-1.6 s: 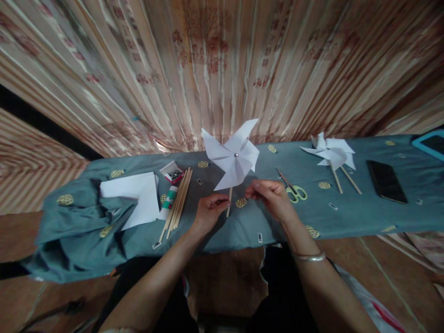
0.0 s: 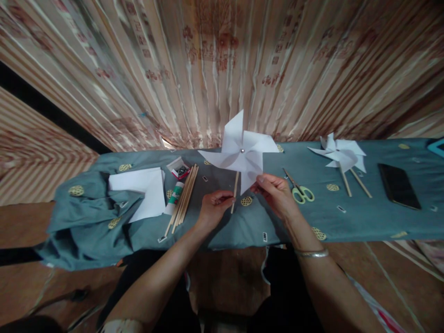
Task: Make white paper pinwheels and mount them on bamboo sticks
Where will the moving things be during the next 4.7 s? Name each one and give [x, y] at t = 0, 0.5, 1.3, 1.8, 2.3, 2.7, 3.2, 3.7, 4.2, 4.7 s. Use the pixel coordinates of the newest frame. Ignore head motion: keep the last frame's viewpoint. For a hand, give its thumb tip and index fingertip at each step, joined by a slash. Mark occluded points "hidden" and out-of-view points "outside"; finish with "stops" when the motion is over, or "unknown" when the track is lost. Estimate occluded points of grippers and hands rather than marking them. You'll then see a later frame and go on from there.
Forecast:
white paper pinwheel on a bamboo stick: [241, 154] [243, 156] [247, 157] [243, 156] [242, 156] [245, 157] [239, 154] [256, 164] [252, 162] [247, 159]
left hand: [236, 199]/[236, 197] [238, 200]/[237, 197] [238, 202]/[237, 200] [236, 201]/[235, 198] [236, 201]/[235, 198] [237, 201]/[237, 198] [234, 200]/[233, 196] [241, 210]/[240, 207] [239, 207]/[239, 204] [237, 204]/[236, 202]
right hand: [256, 179]/[254, 186] [242, 187]/[238, 194] [278, 169]/[279, 169] [268, 175]/[267, 177] [254, 182]/[254, 189] [244, 187]/[244, 195] [265, 174]/[257, 182] [294, 161]/[289, 162] [281, 168]/[281, 170] [270, 173]/[269, 175]

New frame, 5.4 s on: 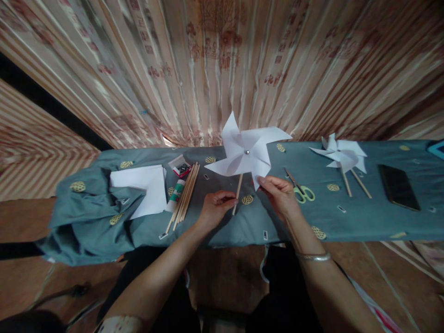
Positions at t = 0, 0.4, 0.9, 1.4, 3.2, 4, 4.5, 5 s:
white paper pinwheel on a bamboo stick: [246, 156] [248, 156] [251, 157] [252, 155] [342, 152] [342, 155] [328, 155] [328, 155]
left hand: [239, 201]/[237, 199] [239, 201]/[238, 199] [240, 203]/[240, 201] [244, 202]/[243, 198] [249, 209]/[247, 204] [249, 213]/[251, 210] unknown
right hand: [258, 180]/[258, 186] [253, 182]/[255, 191] [244, 187]/[247, 195] [238, 194]/[241, 195] [336, 175]/[347, 178] [333, 178]/[338, 180] [210, 265]/[204, 276] [141, 226]/[154, 233]

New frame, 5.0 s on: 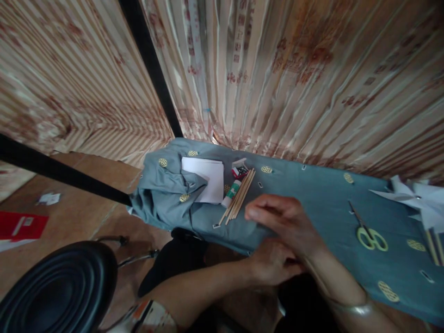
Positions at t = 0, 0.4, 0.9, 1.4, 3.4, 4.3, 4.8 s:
square sheet of white paper: [208, 177] [208, 177] [208, 177] [207, 178] [204, 179] [203, 179] [228, 198]
left hand: [307, 271]/[304, 270] [309, 310]/[301, 303] [305, 302]/[300, 294] [306, 301]/[299, 295] [309, 309]/[298, 303] [308, 309]/[302, 300] [303, 299]/[298, 294]
right hand: [247, 213]/[248, 223] [219, 181]/[223, 177] [217, 175]/[219, 178] [220, 177]/[220, 182] [217, 210]/[220, 215] [216, 201]/[223, 201] [269, 209]/[263, 204]

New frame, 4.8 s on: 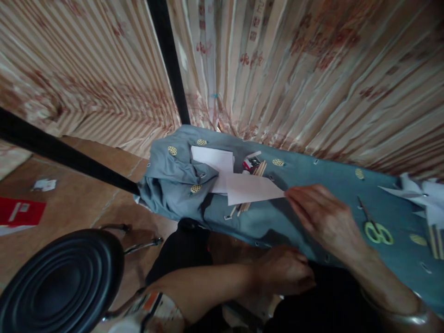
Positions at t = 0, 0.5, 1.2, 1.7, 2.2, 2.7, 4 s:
square sheet of white paper: [251, 189] [376, 214] [315, 202] [306, 197] [301, 196] [302, 196] [304, 201]
left hand: [315, 287]/[308, 282] [325, 270]/[314, 266] [290, 218]/[288, 218] [297, 240]/[305, 220] [292, 240]/[297, 216] [291, 241]/[295, 215] [289, 242]/[290, 215]
right hand: [289, 201]/[282, 196] [384, 250]/[382, 247] [318, 227]/[313, 225] [310, 200]/[307, 201] [305, 197]/[304, 198] [305, 196]/[304, 197] [322, 216]/[331, 203]

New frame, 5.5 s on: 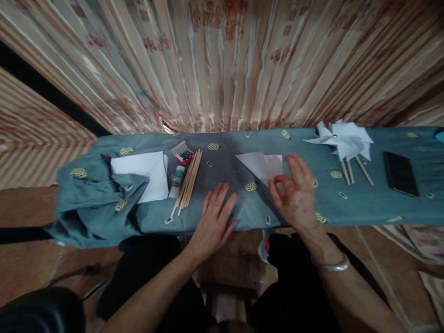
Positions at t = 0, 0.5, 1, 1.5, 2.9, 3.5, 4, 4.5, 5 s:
square sheet of white paper: [264, 168] [245, 194] [239, 198] [232, 193] [228, 190] stops
left hand: [234, 219]/[235, 194] [232, 208]/[238, 205] [222, 213]/[229, 210] [218, 206]/[220, 207] [239, 215]/[236, 193] [242, 218]/[234, 193] stops
right hand: [271, 181]/[270, 182] [248, 210]/[240, 206] [258, 211]/[244, 203] [247, 197]/[246, 197] [242, 187]/[242, 182] stops

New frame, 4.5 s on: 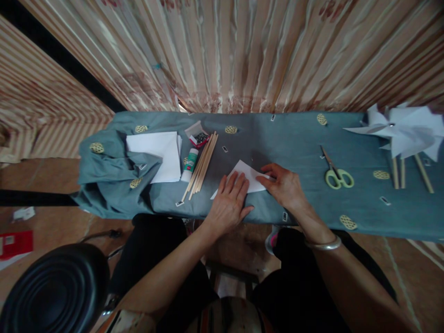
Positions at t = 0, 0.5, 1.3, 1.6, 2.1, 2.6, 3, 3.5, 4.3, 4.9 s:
square sheet of white paper: [242, 179] [242, 179] [243, 179] [244, 179] [245, 179] [244, 182] [243, 181] [242, 181] [259, 181] [266, 180]
right hand: [258, 176]/[259, 171] [258, 180]/[261, 170] [250, 186]/[261, 167] [258, 187]/[272, 167] [276, 186]/[285, 168] [275, 186]/[285, 168] [281, 187]/[284, 169] [249, 183]/[253, 167] [282, 192]/[276, 194] [286, 202]/[274, 198]

